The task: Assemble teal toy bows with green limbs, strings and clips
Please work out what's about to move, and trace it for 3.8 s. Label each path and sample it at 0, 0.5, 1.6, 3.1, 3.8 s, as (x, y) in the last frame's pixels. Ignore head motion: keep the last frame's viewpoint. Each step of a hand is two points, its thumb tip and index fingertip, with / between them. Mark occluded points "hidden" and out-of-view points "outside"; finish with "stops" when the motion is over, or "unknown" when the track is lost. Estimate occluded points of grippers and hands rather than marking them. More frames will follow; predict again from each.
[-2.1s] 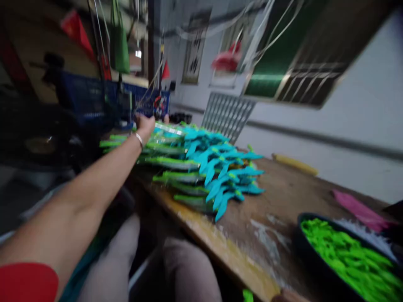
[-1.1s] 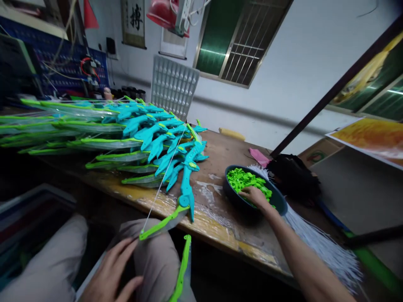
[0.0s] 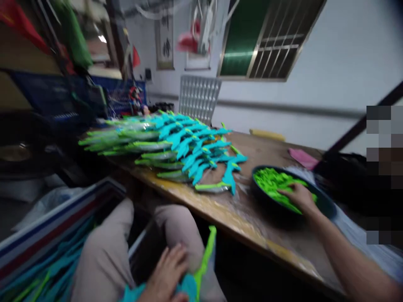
teal toy bow with green limbs: (161, 294) outside (69, 234) (66, 188) (65, 188)
small green plastic clip: hidden (251, 212) (128, 260) (123, 211) (121, 216)
left hand: (186, 291)/(192, 269) outside/(140, 283) (111, 250)/(120, 236) (119, 216)/(118, 203) (117, 219)/(120, 210)
right hand: (279, 182)/(284, 187) (247, 217)/(251, 204) (122, 279)/(136, 262) (127, 206)/(126, 210) (121, 216)/(122, 204)

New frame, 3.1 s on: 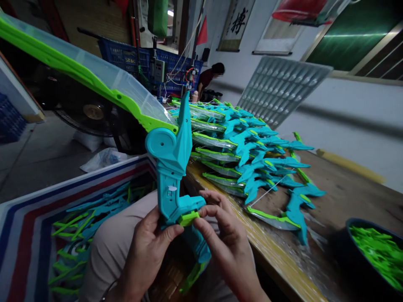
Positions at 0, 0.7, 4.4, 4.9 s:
teal toy bow with green limbs: (183, 210) (179, 217) (139, 213) (156, 239)
left hand: (182, 222)/(180, 203) (181, 226)/(181, 212) (181, 136)/(193, 141) unknown
right hand: (199, 219)/(197, 224) (190, 228)/(188, 209) unknown

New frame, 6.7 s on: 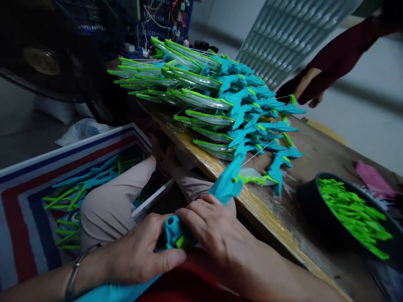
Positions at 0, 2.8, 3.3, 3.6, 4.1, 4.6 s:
teal toy bow with green limbs: (176, 237) (212, 266) (208, 253) (206, 247) (203, 238) (209, 235)
white bow string: hidden (222, 283) (286, 271) (284, 255) (247, 234) (247, 233)
left hand: (182, 257)/(185, 245) (226, 242)/(228, 243) unknown
right hand: (182, 247)/(179, 231) outside (337, 223)/(310, 213) (356, 212)/(330, 206) (277, 202)/(271, 204) (276, 200)/(272, 205)

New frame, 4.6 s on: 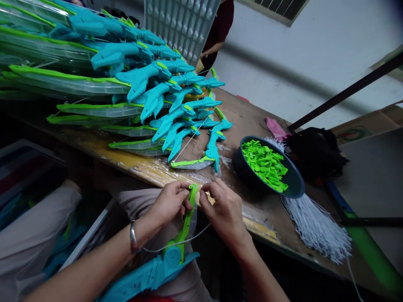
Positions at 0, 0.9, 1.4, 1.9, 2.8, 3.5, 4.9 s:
teal toy bow with green limbs: (129, 285) outside outside outside hidden hidden hidden
white bow string: (183, 242) (177, 244) (100, 245) outside hidden hidden hidden
right hand: (204, 190)/(202, 196) (191, 191)/(189, 183) unknown

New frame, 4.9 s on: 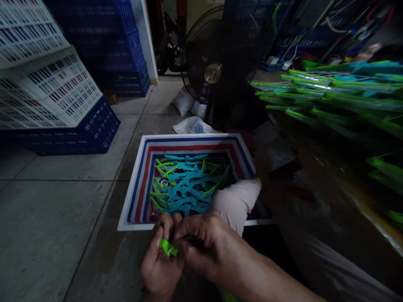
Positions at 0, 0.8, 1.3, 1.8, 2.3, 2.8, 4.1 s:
teal toy bow with green limbs: (224, 294) (179, 253) (200, 258) (202, 250) (206, 252) (205, 255) (206, 260)
white bow string: (172, 249) (169, 234) (192, 232) (213, 231) (213, 233) (208, 227) (209, 229)
left hand: (159, 227)/(166, 243) (165, 217)/(172, 225) (186, 208)/(191, 214) (202, 212)/(201, 221) (202, 211)/(204, 217) (200, 212)/(202, 216) (204, 215)/(203, 221)
right hand: (186, 250)/(175, 261) (188, 240)/(171, 236) (199, 213)/(192, 224) (215, 204)/(216, 210) (202, 214)/(210, 216) (211, 212)/(211, 221) (218, 212)/(218, 223)

